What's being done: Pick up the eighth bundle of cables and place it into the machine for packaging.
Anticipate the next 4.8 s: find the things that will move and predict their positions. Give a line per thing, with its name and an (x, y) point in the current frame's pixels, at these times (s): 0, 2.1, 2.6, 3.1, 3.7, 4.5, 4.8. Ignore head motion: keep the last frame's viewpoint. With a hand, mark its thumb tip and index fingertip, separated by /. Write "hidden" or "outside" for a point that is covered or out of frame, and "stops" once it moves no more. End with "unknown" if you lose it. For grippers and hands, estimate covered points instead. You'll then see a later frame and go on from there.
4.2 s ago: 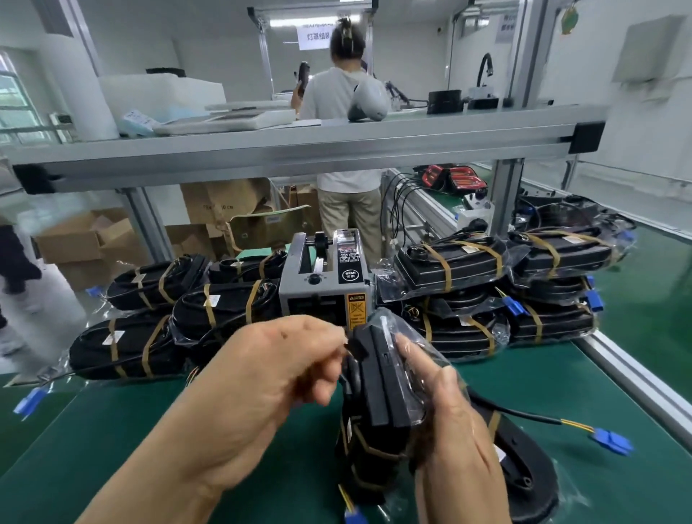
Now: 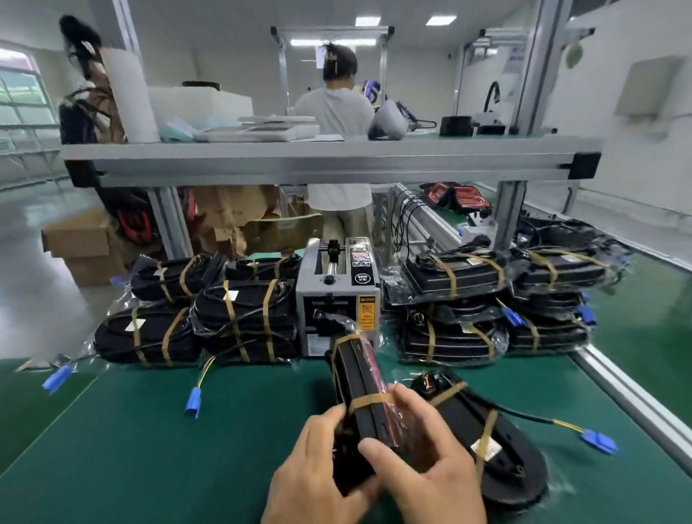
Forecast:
black taped cable bundle in plastic wrap: hidden (378, 405) (377, 422) (374, 422) (374, 420) (367, 418) (373, 418)

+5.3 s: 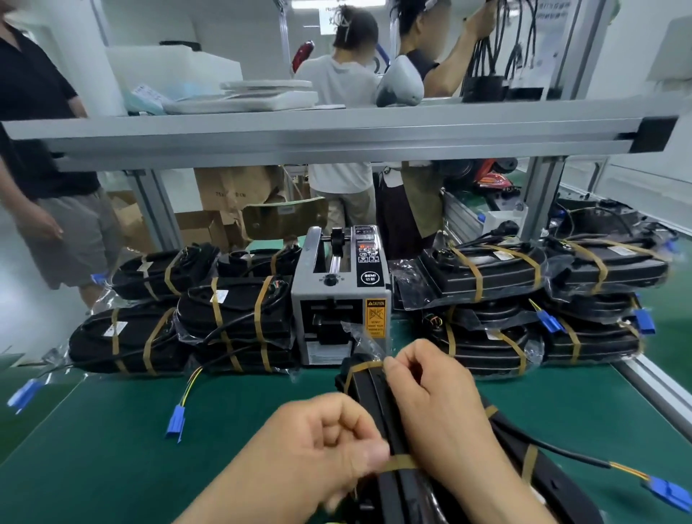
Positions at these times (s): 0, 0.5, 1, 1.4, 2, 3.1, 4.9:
black taped cable bundle in plastic wrap: (384, 448) (382, 434) (379, 438) (376, 449) (374, 460) (376, 463) hidden
left hand: (403, 456)/(379, 447) (332, 313)/(334, 320) (360, 348)/(358, 364) (358, 365)/(358, 375) (358, 376)/(350, 386) (367, 370)/(356, 387) unknown
right hand: (387, 351)/(397, 381) (388, 355)/(404, 386) (381, 357)/(392, 385) (367, 362)/(391, 393) (373, 375)/(387, 403) (378, 376)/(390, 403) unknown

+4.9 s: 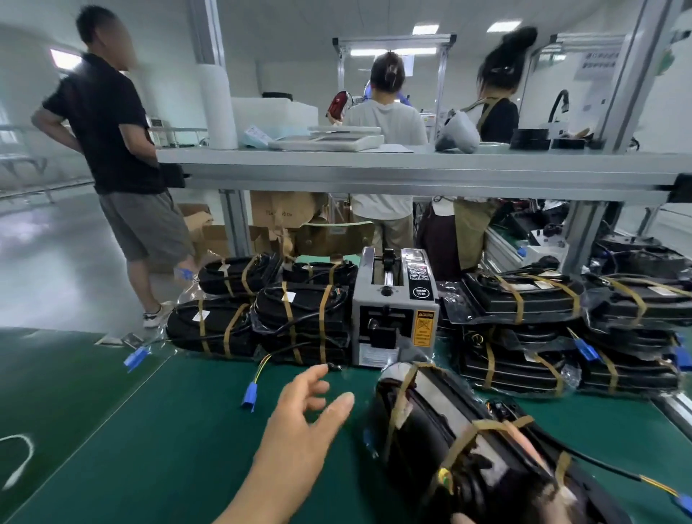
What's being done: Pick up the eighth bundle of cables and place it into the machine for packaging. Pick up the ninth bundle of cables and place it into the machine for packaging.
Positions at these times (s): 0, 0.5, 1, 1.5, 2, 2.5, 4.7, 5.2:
black taped cable bundle in plastic wrap: hidden hidden (188, 286) (200, 296) (204, 300) (212, 302) (235, 297) (235, 297)
black taped cable bundle in plastic wrap: (568, 475) (568, 475) (568, 475) (568, 475) (568, 475) (568, 475) (428, 434) (431, 431)

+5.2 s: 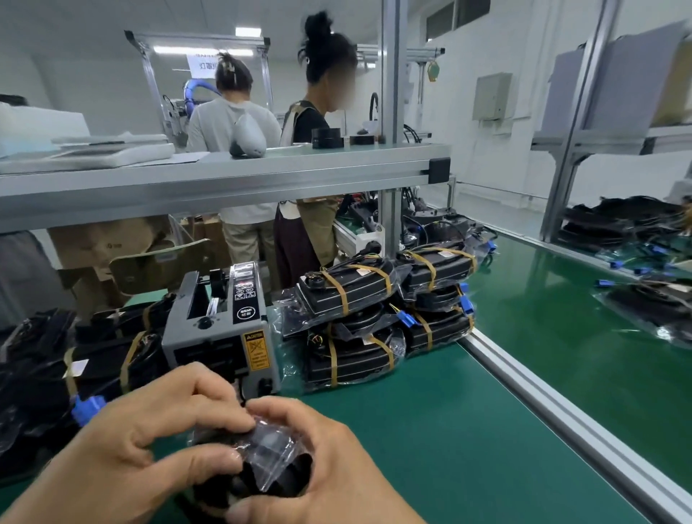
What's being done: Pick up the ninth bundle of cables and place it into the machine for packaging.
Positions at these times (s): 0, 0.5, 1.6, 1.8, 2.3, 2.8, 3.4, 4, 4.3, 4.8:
black taped cable bundle in plastic wrap: (251, 481) (250, 478) (318, 449) (324, 446) (306, 452) (276, 465) (274, 489) stops
left hand: (242, 456)/(254, 418) (235, 414)/(251, 414) (203, 368)/(210, 372) (212, 363)/(216, 370) (216, 359)/(212, 360) (268, 385)/(258, 412) (274, 400)/(261, 424) (248, 409)/(260, 421) (265, 398)/(258, 416) (263, 410)/(256, 413)
right hand: (233, 511)/(242, 408) (236, 505)/(241, 414) (297, 424)/(331, 369) (305, 423)/(334, 368) (279, 438)/(322, 364) (304, 417)/(285, 386) (310, 416)/(269, 394) (280, 444)/(272, 388) stops

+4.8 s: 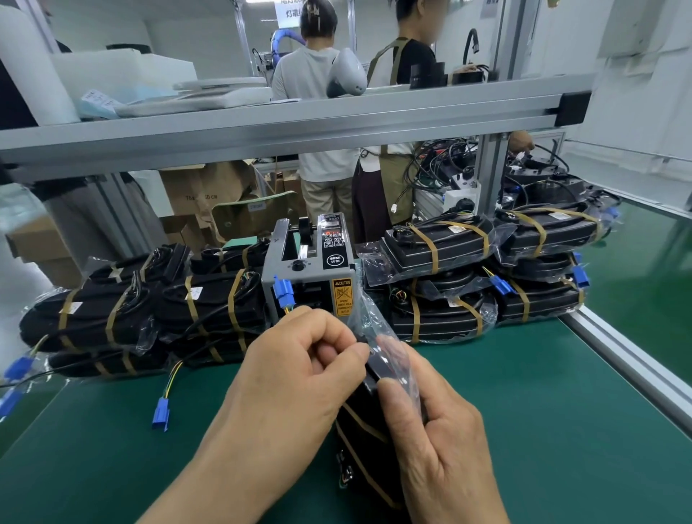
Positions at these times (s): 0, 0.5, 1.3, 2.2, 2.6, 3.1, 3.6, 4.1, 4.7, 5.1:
left hand: (367, 348)/(358, 351) (373, 347)/(360, 348) (330, 323)/(333, 361) (347, 359)/(335, 363) (352, 390)/(324, 352) (338, 364)/(340, 332) (363, 356)/(351, 332) (364, 337)/(357, 287) (365, 334)/(355, 278) (370, 339)/(359, 279)
right hand: (388, 384)/(376, 331) (385, 388)/(375, 332) (376, 400)/(368, 340) (392, 382)/(376, 328) (396, 380)/(373, 334) (389, 387)/(367, 337) (391, 380)/(367, 335) (416, 358)/(366, 341) stops

